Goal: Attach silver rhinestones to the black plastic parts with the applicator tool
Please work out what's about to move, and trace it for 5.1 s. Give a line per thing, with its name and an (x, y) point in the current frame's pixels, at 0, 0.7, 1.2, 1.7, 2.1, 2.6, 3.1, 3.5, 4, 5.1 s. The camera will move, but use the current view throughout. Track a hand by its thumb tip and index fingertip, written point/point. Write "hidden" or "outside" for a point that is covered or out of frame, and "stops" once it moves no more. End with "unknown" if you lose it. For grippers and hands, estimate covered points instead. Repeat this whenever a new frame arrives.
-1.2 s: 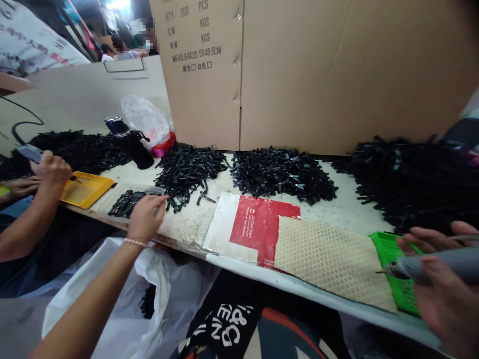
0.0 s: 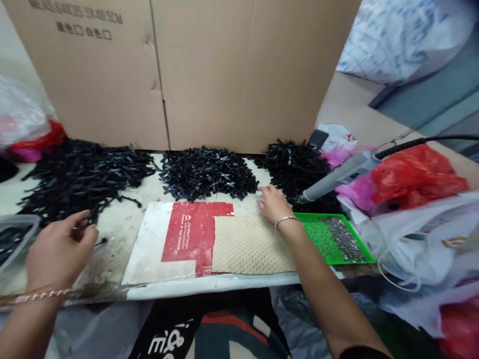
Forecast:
long black plastic strip: (88, 221) (182, 236) (199, 242) (221, 238) (238, 245) (238, 244) (221, 240) (202, 241) (198, 234) (220, 240)
curved black plastic strip: hidden hidden (277, 186) (236, 256) (239, 248) (239, 247) (230, 249) (207, 253) (202, 246) (231, 250)
short black plastic connector: hidden hidden hidden hidden hidden hidden hidden (236, 190) (243, 188) (232, 228)
long black plastic strip: (99, 242) (86, 254) stops
left hand: (95, 226)/(96, 216) (181, 243)/(186, 232) (200, 244)/(207, 237) (228, 242)/(228, 241) (243, 255)/(239, 260) (242, 255)/(239, 259) (226, 240)/(225, 239) (205, 240)/(206, 241) (200, 233)/(202, 234) (223, 239)/(223, 236)
right hand: (261, 200)/(258, 189) (281, 188)/(275, 190) (270, 186)/(267, 180) (238, 269)/(235, 254) (254, 263)/(249, 257) (252, 262)/(247, 256) (238, 254)/(234, 244) (237, 193)/(233, 186) (242, 191)/(239, 186) (236, 237)/(233, 218)

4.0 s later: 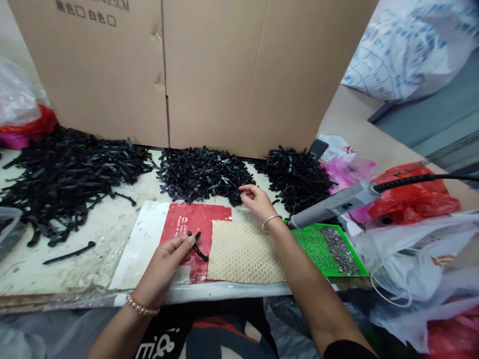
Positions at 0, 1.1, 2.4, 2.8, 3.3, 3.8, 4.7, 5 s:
long black plastic strip: (195, 239) (219, 248) (237, 262) (236, 259) (236, 259) (233, 253) (233, 253) (232, 248)
curved black plastic strip: (199, 252) (230, 260) (243, 290) (241, 288) (239, 288) (237, 280) (238, 281) (240, 273)
short black plastic connector: (242, 192) (231, 236) (241, 243) (240, 242) (240, 245) (241, 241) stops
left hand: (198, 239)/(199, 239) (223, 247)/(223, 244) (247, 269)/(246, 273) (245, 268)/(241, 262) (246, 266)/(242, 265) (241, 260)/(238, 260) (240, 259)/(238, 260) (241, 258)/(235, 254)
right hand: (242, 196)/(238, 191) (235, 245)/(233, 225) (246, 254)/(240, 233) (245, 252)/(238, 232) (246, 250)/(240, 235) (244, 251)/(241, 234) (240, 249)/(238, 232) (243, 247)/(241, 233)

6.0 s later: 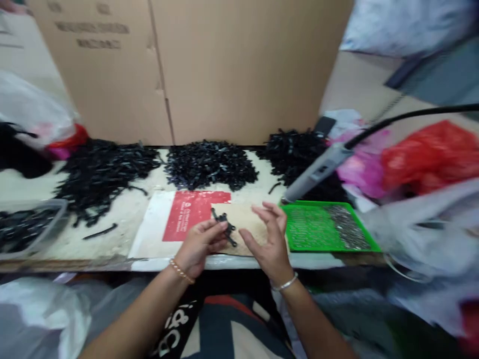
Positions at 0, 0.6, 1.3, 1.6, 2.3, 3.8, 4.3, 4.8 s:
gray corded electric applicator tool: (317, 173) (330, 164) (343, 192) (339, 190) (334, 191) (335, 181) stops
long black plastic strip: (216, 217) (264, 204) (270, 209) stops
curved black plastic strip: (229, 237) (268, 226) (272, 229) stops
short black plastic connector: (226, 223) (271, 215) (276, 219) stops
left hand: (228, 223)/(227, 227) (269, 216)/(269, 216) (282, 221)/(272, 219) stops
right hand: (249, 226)/(257, 208) (306, 173)/(302, 163) (318, 192)/(310, 192) (315, 191)/(308, 192) (310, 192)/(304, 192) (313, 177)/(302, 178) (311, 179)/(300, 180) (311, 181)/(301, 181)

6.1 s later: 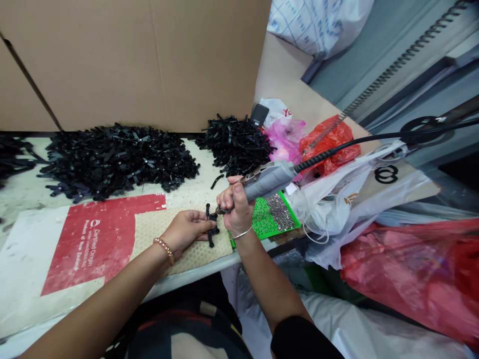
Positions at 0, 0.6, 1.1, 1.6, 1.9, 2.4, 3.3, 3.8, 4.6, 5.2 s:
gray corded electric applicator tool: (261, 184) (245, 179) (273, 189) (264, 189) (264, 189) (268, 193) (264, 194) (265, 196) (255, 194) hidden
right hand: (237, 183)/(230, 183) (222, 184)/(218, 185) (253, 188)/(248, 187) (245, 190)/(240, 189) (243, 192)/(240, 191) (248, 194)/(237, 189) (242, 196)/(234, 193) (242, 196)/(235, 195) (233, 202)/(230, 201) unknown

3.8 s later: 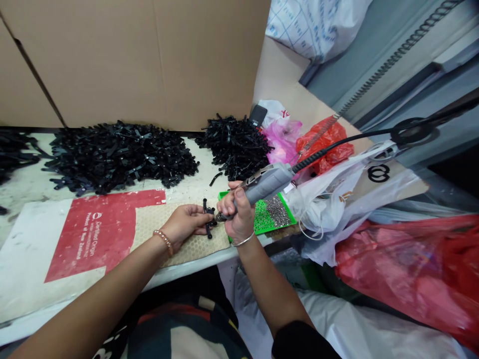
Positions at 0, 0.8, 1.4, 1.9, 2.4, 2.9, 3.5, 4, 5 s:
gray corded electric applicator tool: (260, 188) (251, 187) hidden hidden (269, 181) (264, 181) (263, 183) (255, 176) (254, 179)
right hand: (238, 188)/(232, 188) (230, 193)/(227, 195) unknown

